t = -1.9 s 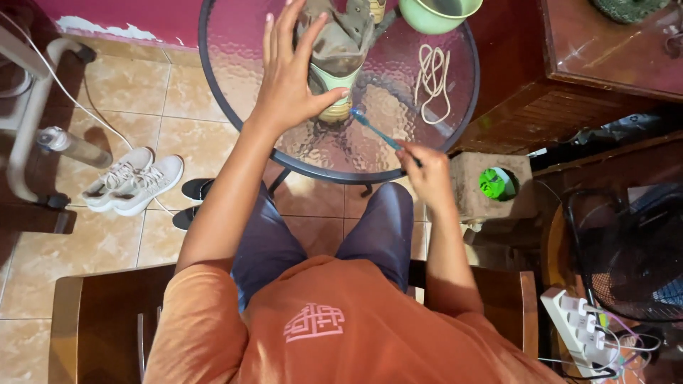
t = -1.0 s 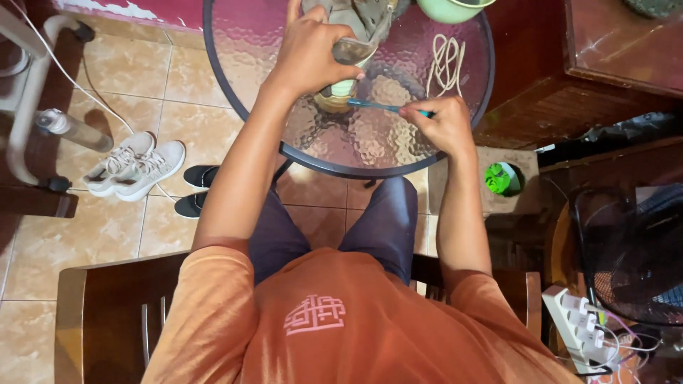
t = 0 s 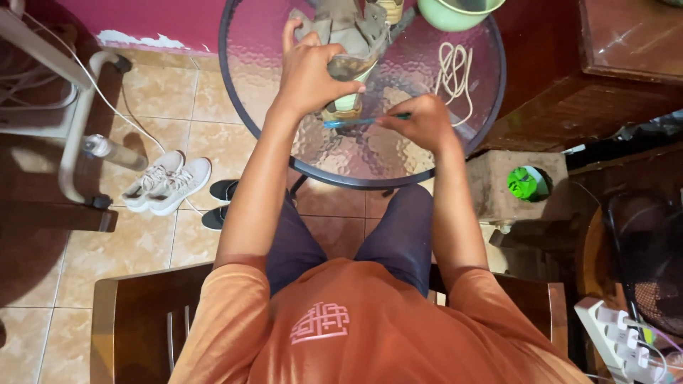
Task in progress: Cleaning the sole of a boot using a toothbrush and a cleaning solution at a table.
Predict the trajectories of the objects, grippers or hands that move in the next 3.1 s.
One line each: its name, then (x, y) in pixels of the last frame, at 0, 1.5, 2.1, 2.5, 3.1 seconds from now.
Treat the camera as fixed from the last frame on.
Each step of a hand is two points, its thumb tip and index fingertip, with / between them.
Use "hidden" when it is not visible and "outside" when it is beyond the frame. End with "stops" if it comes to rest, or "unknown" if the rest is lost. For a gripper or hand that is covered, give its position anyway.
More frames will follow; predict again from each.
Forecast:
brown boot with tan sole: (348, 55) (352, 56) (350, 54) (355, 49) (356, 45)
blue toothbrush: (366, 121) (367, 121) hidden hidden outside
left hand: (370, 86)/(345, 60) (370, 83)/(334, 71) (371, 79)/(341, 61) (371, 79)/(340, 63) (374, 74)/(341, 49)

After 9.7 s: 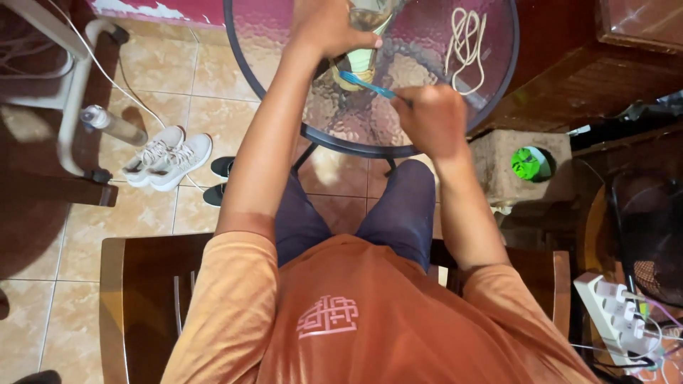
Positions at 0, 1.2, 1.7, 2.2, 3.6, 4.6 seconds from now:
brown boot with tan sole: (363, 27) (359, 24) (360, 14) (352, 4) (344, 1) (341, 13)
blue toothbrush: (376, 89) (377, 85) (387, 89) (388, 80) (392, 61) (380, 74)
left hand: (381, 40)/(355, 5) (372, 37)/outside (376, 30)/outside (369, 38)/outside (322, 17)/(322, 1) (324, 22)/(323, 7)
right hand: (393, 96)/(391, 91) (388, 91)/(394, 92) (399, 94)/(405, 94) (397, 84)/(405, 81) (400, 77)/(406, 90) (388, 88)/(403, 111)

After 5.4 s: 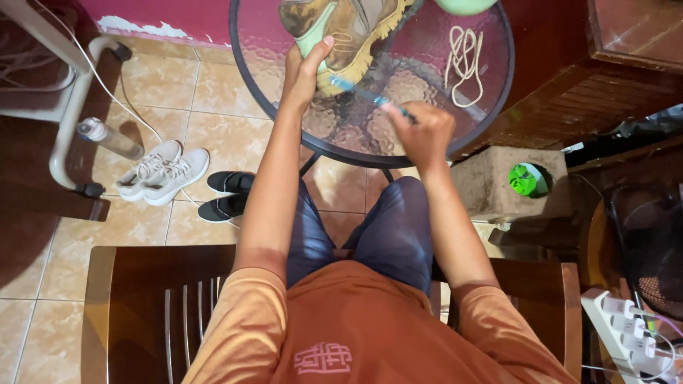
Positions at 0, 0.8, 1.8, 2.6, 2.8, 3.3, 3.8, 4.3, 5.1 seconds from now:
brown boot with tan sole: (345, 32) (327, 12) (339, 12) (340, 21) (337, 10) (339, 17) (340, 21) (341, 28) (355, 30)
blue toothbrush: (374, 98) (378, 74) (378, 68) (361, 92) (378, 61) (382, 64) (381, 71) (390, 71) (392, 93)
left hand: (328, 39)/(328, 23) (308, 23)/(302, 9) (312, 29)/(286, 15) (311, 28)/(285, 13) (311, 27)/(284, 16) (314, 31)/(293, 9) (319, 27)/(295, 6) (324, 26)/(288, 18) (374, 41)/(330, 5)
right hand: (386, 102)/(405, 127) (386, 94)/(400, 116) (384, 90)/(395, 115) (380, 97)/(389, 120) (384, 85)/(389, 103) (387, 85)/(397, 109) (384, 91)/(389, 107) (398, 91)/(396, 101) (402, 104)/(401, 118)

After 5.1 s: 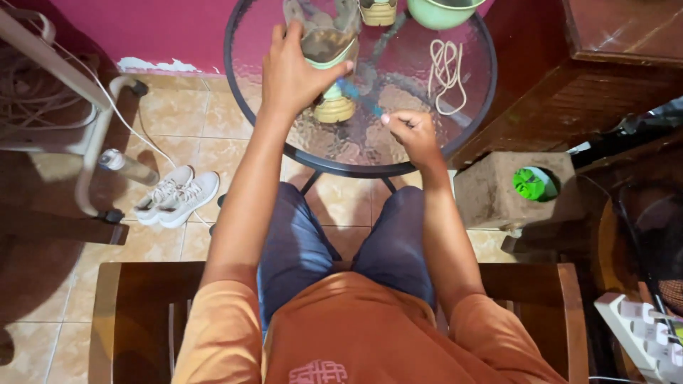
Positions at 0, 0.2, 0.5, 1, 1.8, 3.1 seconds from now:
brown boot with tan sole: (331, 53) (334, 61) (350, 64) (349, 69) (355, 74) (348, 73)
blue toothbrush: (374, 108) (368, 131) (378, 121) (382, 121) (355, 117) (383, 133)
left hand: (349, 62)/(306, 34) (358, 71)/(313, 55) (368, 79)/(345, 67) (365, 78)/(338, 64) (368, 86)/(343, 73) (364, 84)/(338, 70)
right hand: (384, 117)/(385, 130) (380, 130)/(381, 136) (387, 123)/(403, 138) (389, 119)/(412, 132) (360, 117)/(394, 117) (390, 131)/(413, 144)

